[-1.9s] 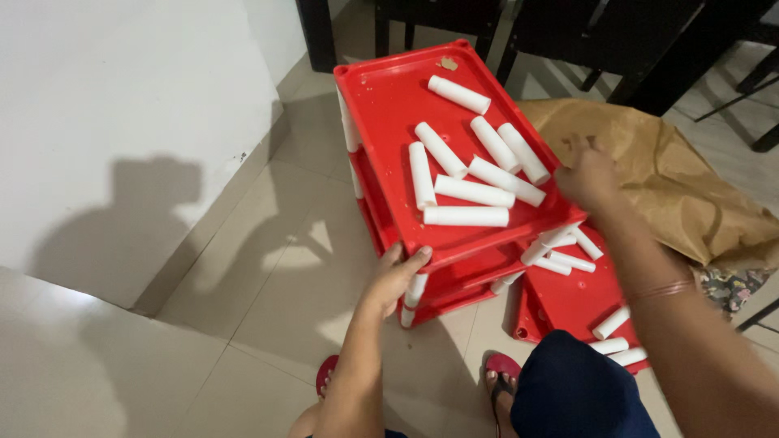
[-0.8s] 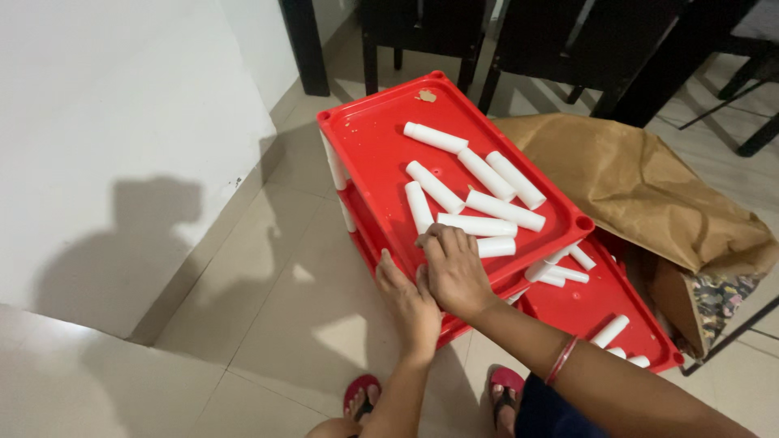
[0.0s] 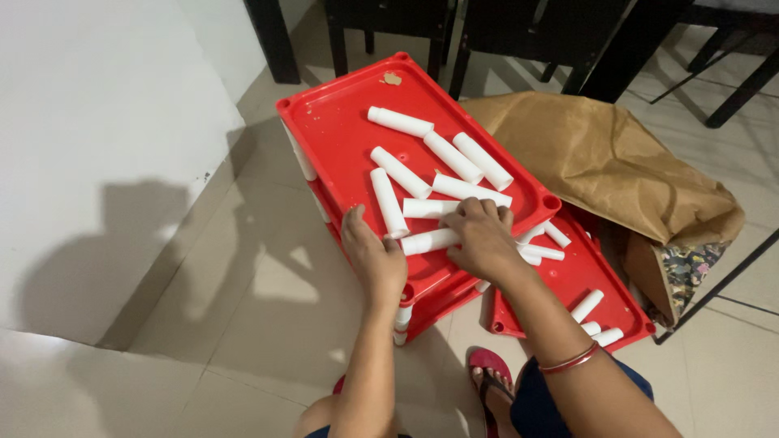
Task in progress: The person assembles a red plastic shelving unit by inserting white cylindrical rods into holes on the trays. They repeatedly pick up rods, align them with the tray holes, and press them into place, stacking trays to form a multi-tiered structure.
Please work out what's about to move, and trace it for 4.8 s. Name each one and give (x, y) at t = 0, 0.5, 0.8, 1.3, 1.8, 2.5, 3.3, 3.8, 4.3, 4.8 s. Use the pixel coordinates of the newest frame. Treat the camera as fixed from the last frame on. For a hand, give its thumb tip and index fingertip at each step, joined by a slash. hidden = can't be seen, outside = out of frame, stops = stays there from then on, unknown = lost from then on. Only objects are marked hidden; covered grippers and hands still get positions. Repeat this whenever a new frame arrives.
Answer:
white plastic rod: (432, 241) (485, 166) (492, 160) (442, 186) (445, 205) (556, 165) (564, 177) (569, 168) (551, 169) (591, 168)
white plastic rod: (388, 202) (374, 195) (382, 188) (339, 202) (342, 208) (494, 246) (492, 247) (515, 238) (503, 236) (406, 206)
left hand: (389, 238)/(359, 207) (402, 244)/(388, 233) (382, 214)/(373, 216) (355, 204)/(347, 191) (375, 213)/(363, 201) (470, 274)/(490, 249) (472, 286)/(452, 260) (497, 254)/(490, 272) (488, 267)/(469, 247) (401, 233)/(367, 190)
right hand: (455, 255)/(445, 223) (480, 202)/(490, 175) (495, 181)/(483, 167) (462, 216)/(449, 196) (451, 232)/(443, 209) (552, 165)/(537, 148) (508, 170)/(513, 171) (577, 153)/(522, 172) (505, 169)/(501, 170) (593, 160)/(574, 154)

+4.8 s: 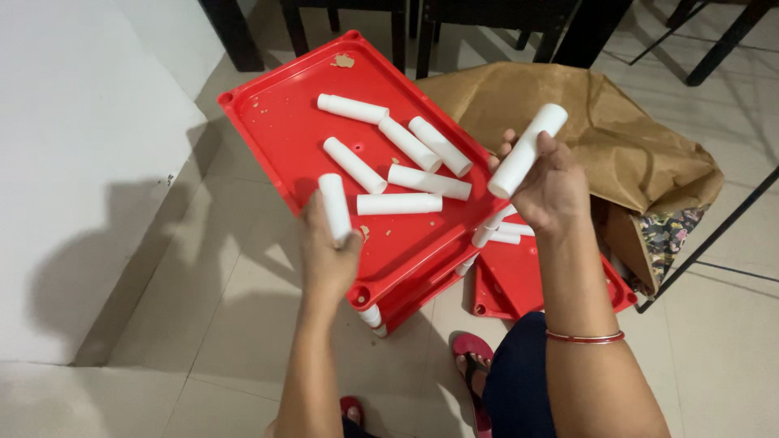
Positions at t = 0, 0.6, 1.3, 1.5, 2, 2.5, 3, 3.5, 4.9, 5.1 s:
white plastic rod: (528, 150) (509, 170) (491, 164) (450, 169) (434, 173) (381, 213) (355, 255) (359, 285) (390, 301) (395, 315)
white plastic rod: (335, 208) (321, 177) (325, 185) stops
white plastic rod: (399, 203) (399, 203) (403, 197) (369, 178) (360, 196) (285, 213) (266, 234) (281, 245) (312, 256) (311, 260)
left hand: (355, 230)/(313, 188) (347, 220)/(334, 186) (381, 221)/(387, 190) (366, 205)/(351, 171) (349, 221)/(338, 185) (255, 203)/(251, 196) (231, 201)/(232, 214) (261, 219)/(258, 216) (308, 231)/(293, 228) (304, 239)/(294, 232)
right hand: (550, 133)/(531, 128) (515, 161)/(498, 153) (492, 154)/(476, 140) (453, 191)/(451, 151) (441, 187)/(425, 161) (380, 230)/(363, 191) (342, 275)/(353, 227) (336, 304)/(344, 292) (360, 331)/(367, 315) (362, 342)/(369, 326)

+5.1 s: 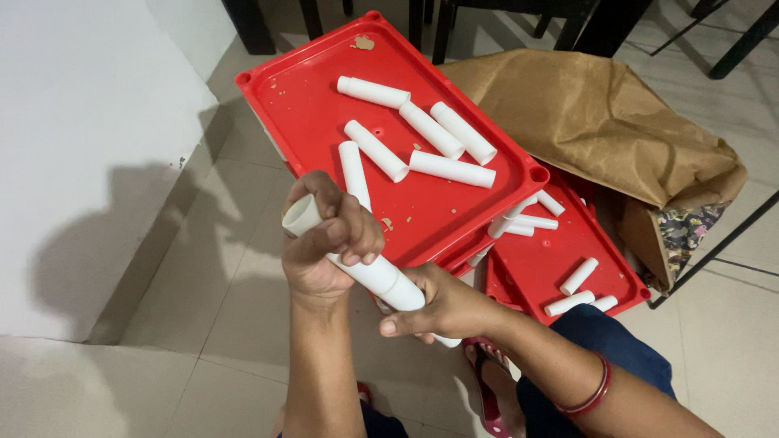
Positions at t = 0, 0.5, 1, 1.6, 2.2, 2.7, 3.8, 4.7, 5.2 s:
red plastic shelving unit: (383, 164) (383, 164) (383, 164) (383, 164) (383, 164) (383, 164) (388, 188) (373, 170) (368, 183)
white plastic rod: (417, 307) (430, 241) (416, 270) (434, 214) (375, 244) (372, 256) hidden (352, 266) (271, 272)
white plastic rod: (342, 248) (346, 222) (346, 237) (504, 95) (375, 159) (361, 203) (340, 206) (319, 230) (201, 238)
left hand: (335, 227)/(323, 219) (338, 175)/(330, 186) (359, 200)/(340, 200) (270, 196)/(290, 151) (269, 215)/(302, 182) (237, 226)/(292, 181) (371, 182)/(352, 185) (375, 230)/(356, 227) (280, 228)/(265, 211)
right hand: (383, 333)/(390, 316) (415, 255)/(419, 233) (409, 297)/(404, 284) (442, 197)/(435, 180) (367, 243)/(360, 224) (363, 262)/(358, 245) (490, 188)/(516, 152) (507, 157)/(514, 147) (488, 208)/(487, 211)

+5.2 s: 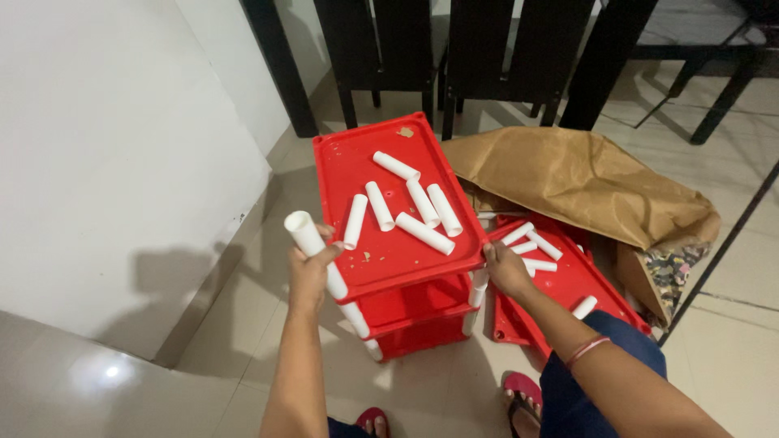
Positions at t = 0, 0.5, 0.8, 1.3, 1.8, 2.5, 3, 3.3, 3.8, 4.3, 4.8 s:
red plastic shelving unit: (396, 225) (402, 236) (409, 236) stops
white plastic rod: (332, 277) (293, 256) (304, 260) (298, 254) stops
white plastic rod: (307, 236) (263, 214) (274, 220) (275, 213) stops
white plastic rod: (425, 234) (425, 234) (425, 234) (393, 263) (389, 255) (385, 292) (385, 327) (387, 323) (383, 307) (382, 329) (389, 364)
white plastic rod: (444, 209) (444, 209) (444, 209) (444, 209) (434, 249) (493, 270) (460, 297) (441, 297) (443, 303) (435, 313) (439, 295)
left hand: (339, 247)/(330, 236) (295, 233)/(276, 217) (302, 239)/(262, 239) (394, 290)/(376, 263) (400, 273)/(370, 253) (401, 307)/(386, 281) (406, 328)/(396, 322) (407, 328)/(396, 321) (403, 324)/(395, 317) (400, 326)/(389, 318) (382, 345)/(381, 336)
right hand: (487, 243)/(488, 248) (453, 316)/(454, 316) (454, 323)/(461, 318) (457, 281)/(440, 263) (440, 256)/(423, 239) (493, 272)/(492, 255) (445, 292)/(447, 286) (424, 302)/(427, 300) (422, 315)/(428, 310) (414, 311)/(422, 313) (488, 276)/(481, 256)

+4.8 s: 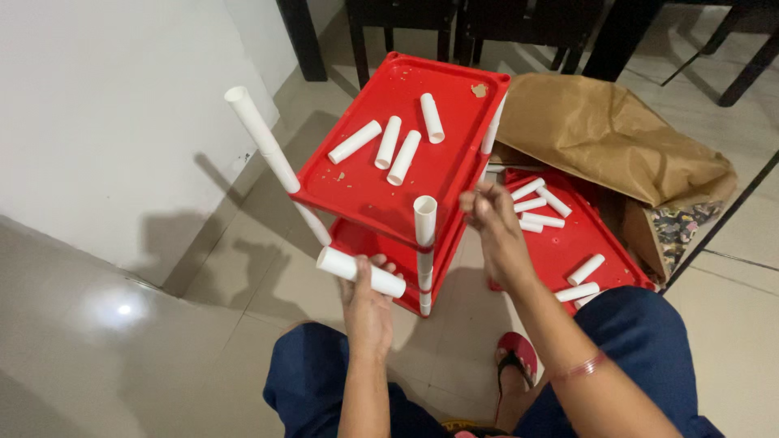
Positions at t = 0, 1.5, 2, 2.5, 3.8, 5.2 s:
white plastic rod: (362, 273) (456, 155) (433, 173) (435, 192) (430, 186) (426, 171)
left hand: (365, 266)/(366, 259) (446, 205)/(439, 209) (456, 212)/(447, 208) (446, 213)/(439, 206) (447, 213)/(439, 208) (451, 141)/(435, 151)
right hand: (473, 206)/(472, 190) (438, 124)/(445, 128) (410, 168)/(417, 163) (407, 197)/(418, 192) (411, 201)/(418, 189) (409, 229)/(419, 198)

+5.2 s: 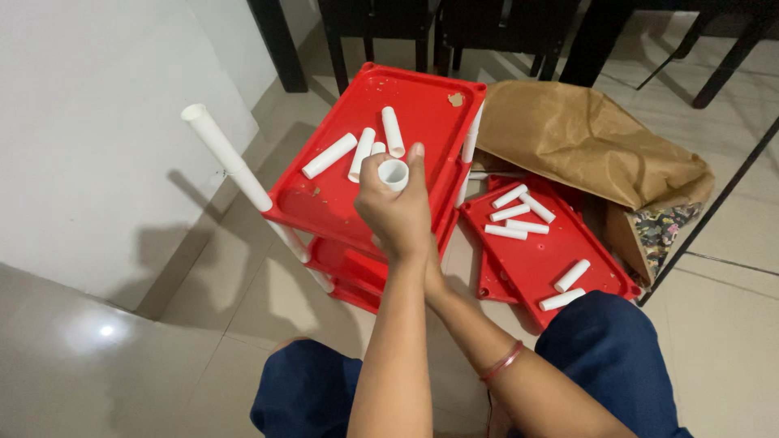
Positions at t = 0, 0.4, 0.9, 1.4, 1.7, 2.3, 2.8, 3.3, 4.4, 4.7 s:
red plastic shelving unit: (377, 180) (377, 180) (377, 180) (369, 180) (336, 182) (339, 194) (353, 182) stops
white plastic rod: (393, 183) (392, 193) (401, 201) (331, 199) (193, 198) (161, 127) stops
white plastic rod: hidden hidden (402, 249) (306, 243) (247, 240) (208, 175) stops
white plastic rod: (377, 151) (377, 151) (377, 151) (377, 151) (377, 151) (377, 151) (377, 151) (324, 163) (349, 171) (355, 176)
white plastic rod: (393, 131) (393, 131) (393, 131) (393, 131) (393, 131) (393, 131) (393, 131) (365, 168) (452, 200) (447, 201)
left hand: (417, 150)/(401, 161) (421, 183)/(407, 187) (428, 217)/(411, 205) (361, 190)/(346, 199) (228, 199)/(205, 198) (259, 233)/(222, 252) (313, 206)/(266, 193) (311, 203)/(307, 178) (338, 182)/(335, 177) (341, 185)/(342, 183)
right hand: (382, 242)/(391, 209) (377, 251)/(378, 241) (379, 255)/(381, 234) (368, 284)/(356, 234) (408, 196)/(415, 158) (434, 204)/(448, 190) (433, 248)/(449, 202) (392, 191)/(375, 162) (453, 216)/(458, 204) (446, 225)/(455, 204)

